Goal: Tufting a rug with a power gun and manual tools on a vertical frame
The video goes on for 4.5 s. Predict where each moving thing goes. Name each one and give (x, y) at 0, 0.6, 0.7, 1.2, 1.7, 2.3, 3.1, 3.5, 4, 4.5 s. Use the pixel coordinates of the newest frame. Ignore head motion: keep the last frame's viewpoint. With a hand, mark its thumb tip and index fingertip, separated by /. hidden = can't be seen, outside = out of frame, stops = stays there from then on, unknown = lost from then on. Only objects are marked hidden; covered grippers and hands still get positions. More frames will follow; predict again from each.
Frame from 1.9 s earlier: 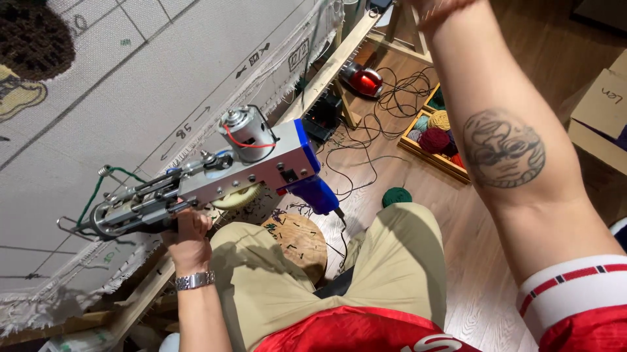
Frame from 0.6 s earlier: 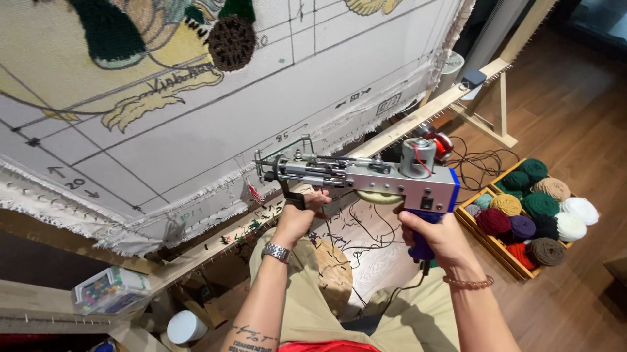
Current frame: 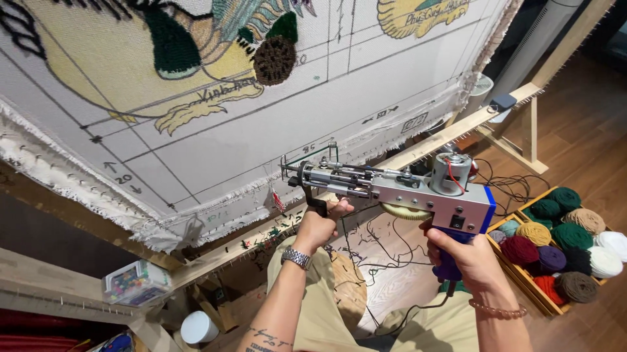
silver and blue tufting gun: (407, 196) (409, 179) (410, 170) (409, 119) (408, 119) (392, 105) (370, 94) (347, 88) (344, 85) (354, 80)
dark green yarn strand: (315, 153) (340, 193) (340, 193) (342, 157) (338, 152) (327, 148) (315, 147) (306, 135) (303, 126) (313, 126)
left hand: (345, 200)/(354, 209) (347, 192)/(346, 190) (343, 182)/(342, 178) (340, 120)/(327, 116) (340, 119)/(333, 113) (328, 106)/(322, 108) (315, 93)/(309, 90) (304, 82)/(299, 80) (302, 78)/(300, 79) (308, 76)/(309, 77)
right hand: (429, 233)/(432, 239) (428, 228)/(426, 228) (429, 220)/(425, 218) (412, 173)/(419, 179) (413, 175)/(406, 166) (392, 159)/(385, 152) (356, 140)/(355, 133) (330, 131)/(327, 127) (336, 129)/(340, 121) (343, 124)/(339, 116)

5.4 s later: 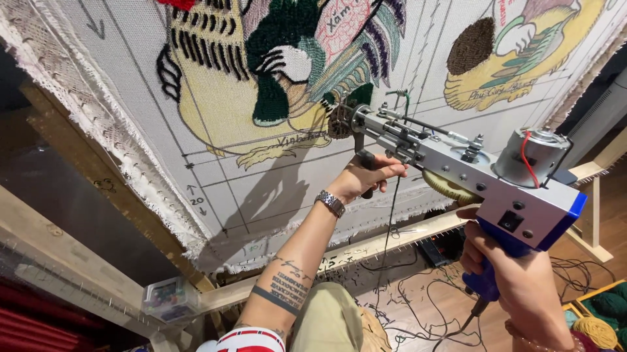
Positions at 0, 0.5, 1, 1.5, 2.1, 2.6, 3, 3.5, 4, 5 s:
silver and blue tufting gun: (468, 176) (424, 202) (373, 248) (346, 263) (346, 262) (350, 268) (375, 272) (385, 277) (397, 282) (419, 341)
dark green yarn strand: (393, 205) (366, 227) (315, 188) (292, 212) (290, 216) (292, 213) (314, 209) (462, 268) (478, 292) (515, 347)
left hand: (402, 169)/(404, 170) (358, 201)/(360, 201) (317, 227)/(314, 223) (298, 244)/(293, 244) (294, 248)/(290, 246) (299, 248)/(295, 247) (318, 245)/(313, 245) (325, 264)/(324, 263) (357, 271)/(357, 265) (388, 346)/(360, 319)
right hand: (474, 233)/(459, 217) (460, 242)/(448, 234) (416, 164)/(385, 162) (324, 132)/(328, 97) (329, 101)/(331, 99) (332, 130)/(335, 140) (313, 207)/(308, 211) (449, 238)/(441, 233) (456, 342)/(469, 318) outside

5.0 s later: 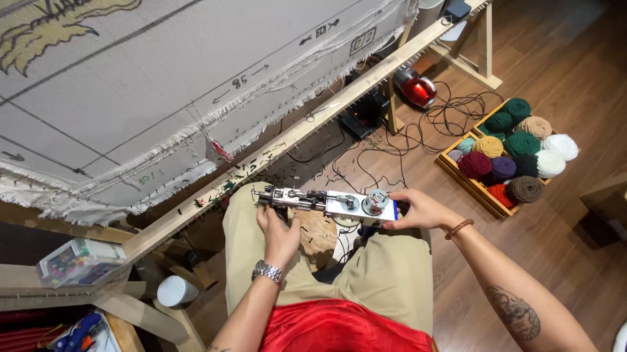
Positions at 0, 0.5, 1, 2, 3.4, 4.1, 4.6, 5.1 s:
silver and blue tufting gun: (338, 204) (332, 196) (215, 149) stops
dark green yarn strand: (403, 176) (406, 149) (270, 117) (227, 107) (197, 90) (138, 48) (127, 40) (130, 41)
left hand: (302, 219)/(274, 207) (288, 214)/(267, 202) (223, 151)/(225, 146) (218, 104)/(220, 93) (177, 66)/(181, 59) outside outside outside
right hand: (382, 231)/(388, 215) (417, 96)/(410, 86) (329, 93)/(329, 82) (243, 92)/(245, 98) (253, 122)/(249, 117) outside outside outside

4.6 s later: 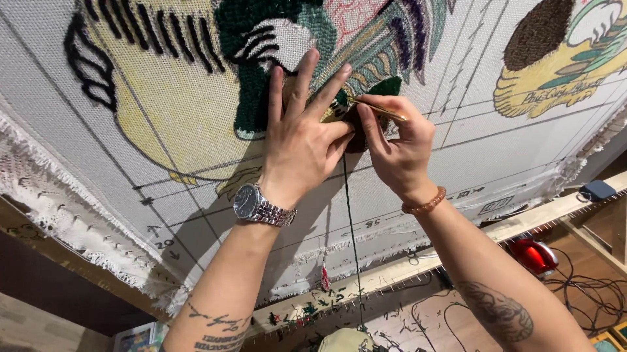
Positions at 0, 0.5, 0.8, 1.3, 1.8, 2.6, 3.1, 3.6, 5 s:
thin gold tweezers: (379, 110) (402, 104) (393, 107) (379, 103) (389, 108) (403, 105) (386, 100) (382, 103) (393, 107)
left hand: (352, 135)/(340, 143) (349, 138)/(344, 140) (351, 135)/(346, 140) (354, 137)/(344, 142) (356, 137)/(345, 142) stops
right hand: (364, 107)/(362, 99) (386, 102)/(385, 98) (374, 106)/(369, 101) (363, 101)/(363, 97) (373, 108)/(371, 102) (387, 102)/(382, 98) (370, 100)/(368, 96) (367, 101)/(366, 96) (376, 104)/(371, 99)

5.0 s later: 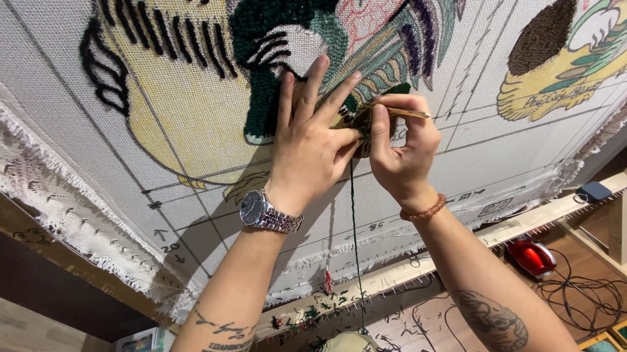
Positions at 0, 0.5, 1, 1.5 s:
dark green yarn strand: (355, 230) (356, 230) (358, 233) (361, 284)
left hand: (362, 141)/(355, 145) (359, 144)/(353, 149) (365, 145)/(361, 150) (363, 260)/(366, 256)
right hand: (383, 108)/(378, 104) (376, 109)/(373, 102) (386, 111)/(379, 108) (383, 252)/(379, 248)

